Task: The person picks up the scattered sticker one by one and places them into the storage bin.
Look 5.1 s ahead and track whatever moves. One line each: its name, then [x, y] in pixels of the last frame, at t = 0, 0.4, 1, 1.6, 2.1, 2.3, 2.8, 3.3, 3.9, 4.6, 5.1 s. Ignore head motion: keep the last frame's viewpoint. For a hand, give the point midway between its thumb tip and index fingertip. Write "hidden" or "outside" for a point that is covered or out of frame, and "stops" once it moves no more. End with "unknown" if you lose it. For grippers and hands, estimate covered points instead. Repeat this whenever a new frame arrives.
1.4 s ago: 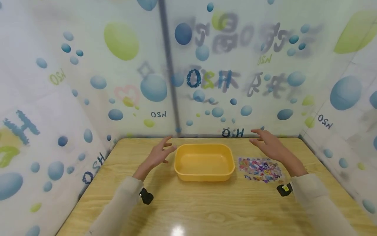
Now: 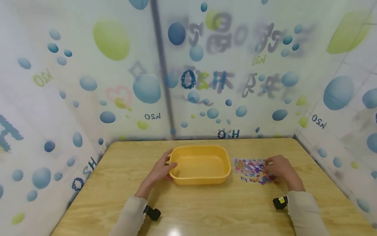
clear sticker sheet with purple cartoon figures: [259, 170] [259, 169] [260, 169] [260, 165] [258, 159] [257, 155] [251, 152] [246, 151] [240, 149] [226, 150] [217, 153]
right hand: [261, 167] [262, 168] [264, 165] [265, 159] [265, 151] [264, 150] [260, 149] [254, 147] [245, 142] [231, 142] [220, 144]

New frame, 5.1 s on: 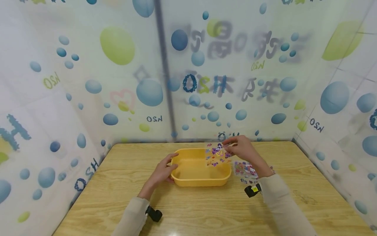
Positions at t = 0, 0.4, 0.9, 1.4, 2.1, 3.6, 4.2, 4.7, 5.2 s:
clear sticker sheet with purple cartoon figures: [217, 154] [212, 157] [208, 159] [203, 164] [200, 169] stops
right hand: [220, 146] [212, 148] [209, 151] [203, 156] [200, 161] [205, 166] [204, 166] [205, 163] [218, 154]

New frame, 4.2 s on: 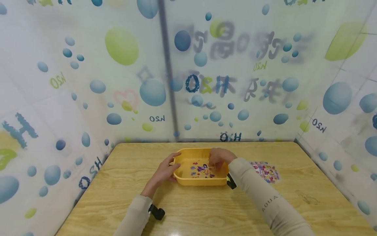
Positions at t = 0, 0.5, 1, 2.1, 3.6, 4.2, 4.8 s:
clear sticker sheet with small pink and blue stickers: [265, 171] [265, 171] [265, 171] [265, 171] [258, 170] stops
right hand: [207, 166] [207, 162] [220, 153] [262, 164] [263, 168] [263, 171] [265, 168]

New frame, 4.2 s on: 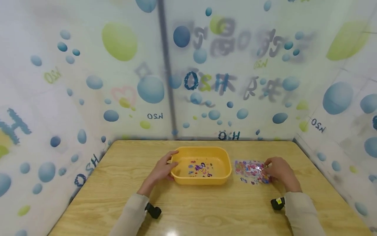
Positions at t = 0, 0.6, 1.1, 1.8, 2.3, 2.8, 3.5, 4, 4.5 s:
clear sticker sheet with small pink and blue stickers: [255, 170] [255, 170] [255, 169] [256, 165] [257, 159] [256, 151] [245, 148] [231, 148] [219, 154]
right hand: [261, 170] [263, 167] [262, 169] [263, 164] [263, 158] [262, 152] [250, 146] [237, 145] [224, 150]

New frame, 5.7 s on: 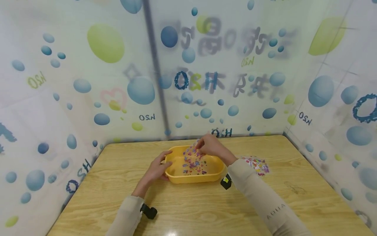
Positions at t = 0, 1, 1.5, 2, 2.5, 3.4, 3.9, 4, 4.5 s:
clear sticker sheet with small pink and blue stickers: [194, 158] [193, 164] stops
right hand: [195, 151] [193, 156] [196, 157] [198, 159] [198, 163] [201, 165] unknown

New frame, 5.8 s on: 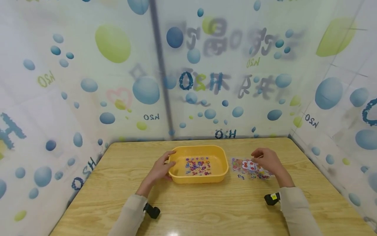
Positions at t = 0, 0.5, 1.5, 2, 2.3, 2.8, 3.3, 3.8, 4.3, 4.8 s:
clear sticker sheet with white and red cat: [251, 166] [251, 166] [252, 166] [252, 165] [253, 165] [252, 165] [252, 163] [254, 161] [255, 155] [254, 150]
right hand: [249, 157] [260, 162] [262, 166] [262, 166] [262, 165] [263, 163] [263, 162] [263, 158] [266, 152] [268, 147]

